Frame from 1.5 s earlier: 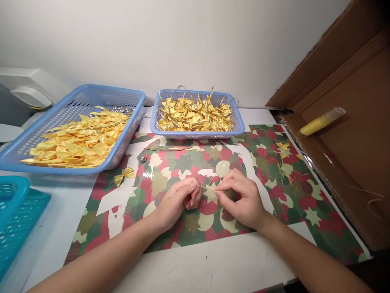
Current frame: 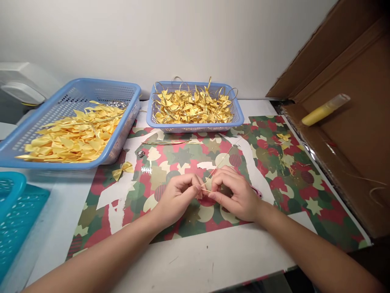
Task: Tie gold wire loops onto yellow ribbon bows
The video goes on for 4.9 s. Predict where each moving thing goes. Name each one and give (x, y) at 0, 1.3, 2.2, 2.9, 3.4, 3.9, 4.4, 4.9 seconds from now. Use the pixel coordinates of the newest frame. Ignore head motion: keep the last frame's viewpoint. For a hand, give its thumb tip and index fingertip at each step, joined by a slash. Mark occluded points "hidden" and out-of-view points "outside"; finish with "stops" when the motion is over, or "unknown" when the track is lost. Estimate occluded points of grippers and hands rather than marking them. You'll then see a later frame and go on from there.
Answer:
thin gold thread with needle: (205, 190) (204, 189) (204, 190) (201, 192) (196, 196) (196, 198) (199, 195) (211, 195)
left hand: (201, 187)/(197, 199) (199, 190)/(193, 198) (204, 182)/(200, 197) (201, 173)/(200, 184) (200, 173)/(198, 185) (192, 164)/(188, 177) (187, 162)/(184, 174) (206, 187)/(192, 202)
right hand: (209, 193)/(217, 197) (209, 183)/(215, 189) (207, 195)/(212, 204) (218, 198)/(227, 203) (205, 200)/(205, 205) (209, 204)/(213, 210) (211, 210)/(217, 210) (213, 199)/(219, 199)

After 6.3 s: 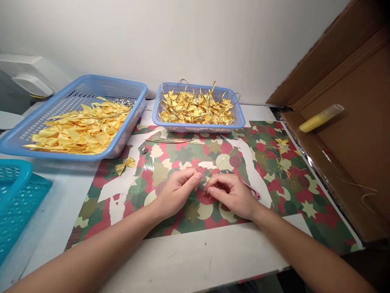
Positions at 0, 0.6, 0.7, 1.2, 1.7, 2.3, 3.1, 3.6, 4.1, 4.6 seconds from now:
thin gold thread with needle: (204, 186) (215, 177) (214, 178) (223, 188) (215, 185) (215, 186) (216, 189) (209, 188) (206, 189) (206, 187)
pink thread snips: (252, 190) hidden hidden hidden (240, 182) (230, 210) (224, 203) (224, 195) (280, 175) (258, 174)
left hand: (200, 173)/(189, 189) (199, 174)/(185, 188) (200, 176)/(188, 192) (218, 194)/(220, 195) (214, 183)/(210, 197) (214, 182)/(212, 196) (217, 187)/(215, 201) (208, 182)/(204, 196) (206, 180)/(200, 193) (205, 181)/(200, 189)
right hand: (209, 191)/(207, 193) (234, 175)/(230, 186) (234, 175)/(229, 185) (229, 181)/(225, 191) (240, 184)/(247, 186) (234, 201)/(221, 216) (227, 196)/(217, 211) (231, 202)/(218, 202) (283, 170)/(271, 173) (263, 159)/(258, 173)

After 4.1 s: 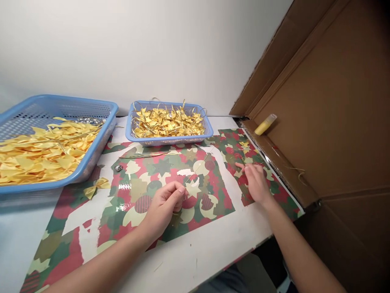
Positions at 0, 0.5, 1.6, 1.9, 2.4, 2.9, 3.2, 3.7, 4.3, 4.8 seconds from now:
thin gold thread with needle: (186, 194) (185, 192) (184, 189) (154, 182) (197, 202) (202, 218) (188, 204) (177, 217) (171, 219) (158, 218)
pink thread snips: (245, 171) (227, 172) (244, 177) (233, 168) (238, 170) stops
yellow ribbon bow: (96, 187) (96, 187) (96, 187) (96, 187) (96, 187) (96, 187) (96, 187) (96, 187) (96, 187) (109, 191)
left hand: (184, 186)/(181, 200) (184, 186)/(181, 196) (185, 188)/(180, 195) (158, 186)/(155, 194) unknown
right hand: (245, 166)/(238, 171) (231, 160)/(228, 172) (246, 173)/(239, 183) (231, 172)/(230, 170) (214, 141)/(208, 145) (239, 128)/(241, 134) (236, 128)/(234, 136) (171, 213)/(180, 228) (172, 217)/(171, 226) (194, 184)/(194, 188)

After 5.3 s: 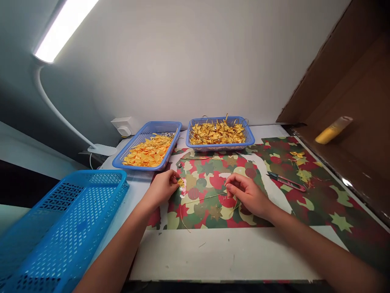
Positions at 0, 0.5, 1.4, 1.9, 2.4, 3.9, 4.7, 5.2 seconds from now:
thin gold thread with needle: (206, 198) (206, 195) (231, 199) (233, 199) (226, 195) stops
yellow ribbon bow: (180, 182) (183, 178) (220, 183) stops
left hand: (178, 184)/(180, 181) (185, 181)/(179, 182) (224, 192)/(214, 191) (221, 191)/(218, 191) (218, 186)/(219, 179) stops
right hand: (226, 184)/(228, 189) (226, 188)/(228, 194) (228, 189)/(227, 193) (231, 184)/(230, 189) (229, 192)/(227, 199) stops

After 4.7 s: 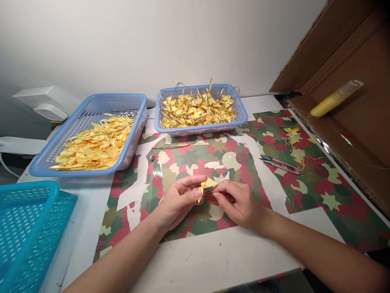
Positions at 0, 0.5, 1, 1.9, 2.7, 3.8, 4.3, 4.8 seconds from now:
left hand: (204, 191)/(206, 179) (204, 191)/(206, 179) (204, 193)/(206, 180) (203, 193)/(205, 180) (203, 193)/(206, 180) (208, 196)/(210, 184) (203, 191)/(199, 185) (204, 193)/(203, 185)

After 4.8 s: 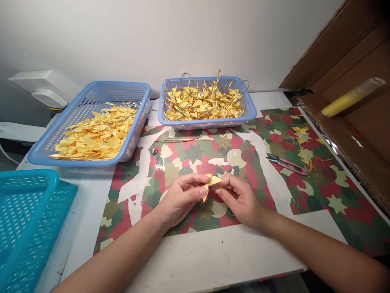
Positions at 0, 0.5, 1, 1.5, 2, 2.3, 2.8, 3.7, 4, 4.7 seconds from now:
left hand: (209, 190)/(207, 182) (209, 191)/(208, 181) (211, 192)/(212, 181) (209, 191)/(209, 179) (208, 191)/(209, 179) (208, 192)/(209, 179) (208, 192)/(209, 179) (213, 194)/(213, 184) (214, 193)/(213, 182) (212, 188)/(213, 176)
right hand: (217, 189)/(218, 196) (217, 190)/(218, 196) (216, 191)/(219, 198) (217, 190)/(219, 197) (217, 190)/(220, 197) (217, 190)/(219, 197) (217, 190)/(219, 197) (217, 190)/(218, 198) (216, 187)/(220, 196) (219, 185)/(214, 189)

